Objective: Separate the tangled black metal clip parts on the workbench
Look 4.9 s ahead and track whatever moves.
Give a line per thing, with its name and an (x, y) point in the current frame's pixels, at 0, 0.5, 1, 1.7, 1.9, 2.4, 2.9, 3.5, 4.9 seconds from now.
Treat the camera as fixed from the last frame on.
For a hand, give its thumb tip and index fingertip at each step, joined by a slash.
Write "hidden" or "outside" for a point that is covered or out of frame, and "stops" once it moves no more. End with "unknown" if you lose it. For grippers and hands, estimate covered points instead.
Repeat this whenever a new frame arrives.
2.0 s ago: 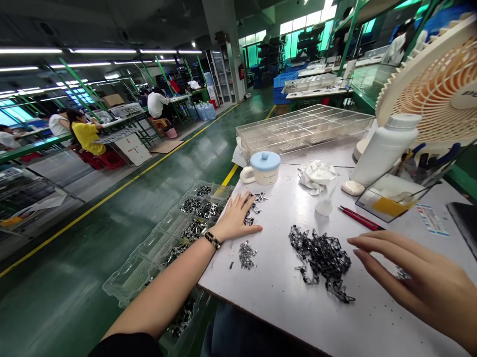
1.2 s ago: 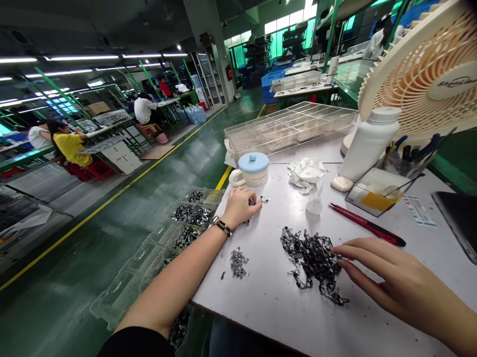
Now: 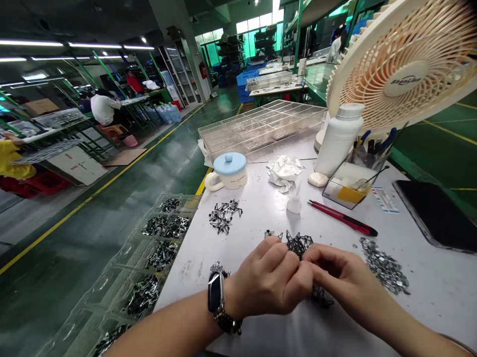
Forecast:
small translucent glue bottle: (294, 203) (294, 203) (294, 203) (324, 217) (368, 210) (376, 241) (371, 242) (370, 243) (387, 240)
left hand: (302, 275)/(310, 277) (297, 274)/(298, 248) (301, 284)/(300, 258) (301, 278)/(293, 255) (301, 276)/(294, 254) (304, 282)/(298, 260) (305, 285)/(299, 261) (303, 283)/(299, 261) (304, 280)/(298, 255)
right hand: (300, 266)/(305, 276) (306, 267)/(322, 284) (305, 267)/(316, 279) (313, 208)/(326, 210) (367, 205)/(360, 221) (362, 238)/(363, 231) (360, 241)/(364, 234) (358, 240)/(363, 237) (379, 225)/(366, 229)

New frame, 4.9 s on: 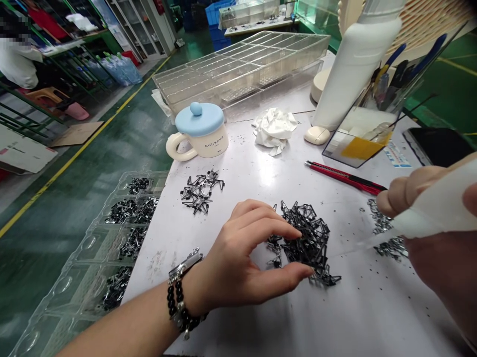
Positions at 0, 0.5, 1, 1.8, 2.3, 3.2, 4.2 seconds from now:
small translucent glue bottle: (443, 205) (441, 207) (453, 173) (297, 171) stops
black metal clip: (308, 253) (308, 253) (308, 253) (240, 182) (237, 179) (282, 223) (294, 247)
left hand: (315, 274)/(305, 241) (315, 274)/(304, 240) (315, 273)/(306, 243) (242, 187)/(232, 180) (240, 186)/(229, 179) (285, 234)/(278, 216) (293, 253)/(287, 237)
right hand: (445, 182)/(409, 192) (434, 187)/(418, 199) (445, 155)/(418, 166) (266, 226)/(267, 220) (216, 267)/(212, 272) (345, 237)/(345, 219) (301, 249)/(300, 246)

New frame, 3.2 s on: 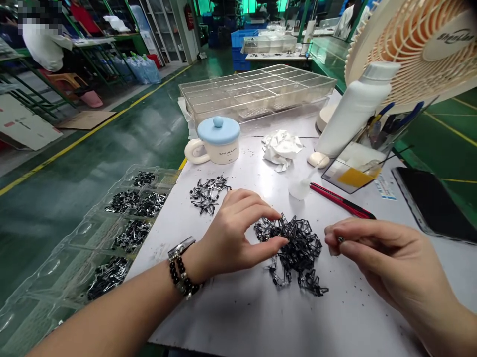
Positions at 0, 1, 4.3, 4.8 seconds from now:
black metal clip: (285, 229) (293, 251) (304, 276) (304, 275)
left hand: (286, 239)/(282, 222) (292, 255)/(287, 242) (313, 304)/(298, 272) (311, 302)/(297, 270)
right hand: (335, 247)/(336, 231) (298, 254)/(297, 252) unknown

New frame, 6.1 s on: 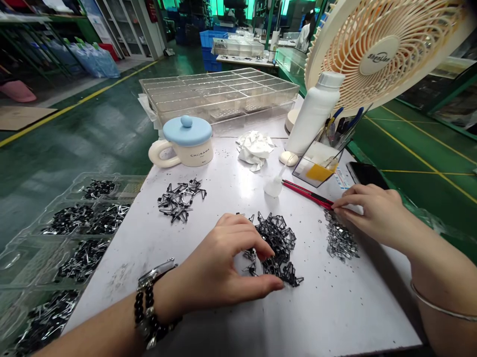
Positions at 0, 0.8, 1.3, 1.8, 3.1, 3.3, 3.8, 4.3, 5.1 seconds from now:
black metal clip: (276, 269) (276, 266) (275, 266) (275, 263) (271, 256) (271, 255) (276, 258) (277, 258) (283, 261)
left hand: (282, 286)/(272, 263) (280, 281)/(271, 261) (282, 281)/(273, 261) (280, 276)/(273, 259) (274, 263)/(266, 247) (274, 263)/(267, 247) (273, 265)/(266, 247) (272, 264)/(267, 248) (280, 267)/(270, 252)
right hand: (331, 208)/(330, 212) (356, 201)/(357, 200) (343, 203)/(340, 193) (328, 210)/(324, 205) (304, 252)/(300, 244) (300, 252)/(294, 245) (289, 253)/(285, 250) (285, 255)/(285, 249) (290, 266)/(289, 236)

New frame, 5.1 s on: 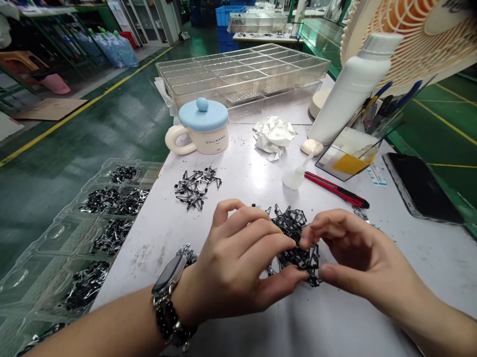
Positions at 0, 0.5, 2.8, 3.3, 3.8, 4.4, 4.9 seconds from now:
black metal clip: (307, 260) (314, 263) (296, 254) (297, 252) (294, 247) (297, 247) (297, 252)
left hand: (304, 267)/(294, 249) (315, 271)/(314, 255) (301, 247)/(295, 255) (302, 249)/(298, 257) (294, 244)/(292, 252) (296, 246)/(297, 250) (302, 251)/(293, 251)
right hand: (314, 266)/(314, 232) (313, 269)/(317, 249) unknown

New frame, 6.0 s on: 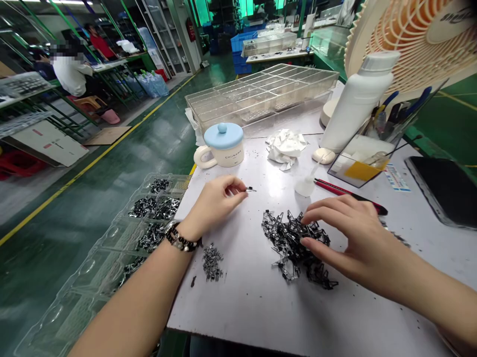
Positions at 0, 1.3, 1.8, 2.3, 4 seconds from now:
small translucent glue bottle: (304, 186) (305, 187) (391, 163) (387, 209) (397, 207)
black metal clip: hidden (293, 239) (295, 239) (303, 252) (301, 252)
left hand: (249, 194)/(247, 193) (299, 254)/(290, 231) (300, 252)/(289, 231) (307, 269)/(298, 246) (307, 269)/(298, 245)
right hand: (304, 240)/(305, 226) (307, 192)/(318, 181) (398, 148)/(390, 163) (385, 204)/(394, 205) (395, 197)/(403, 205)

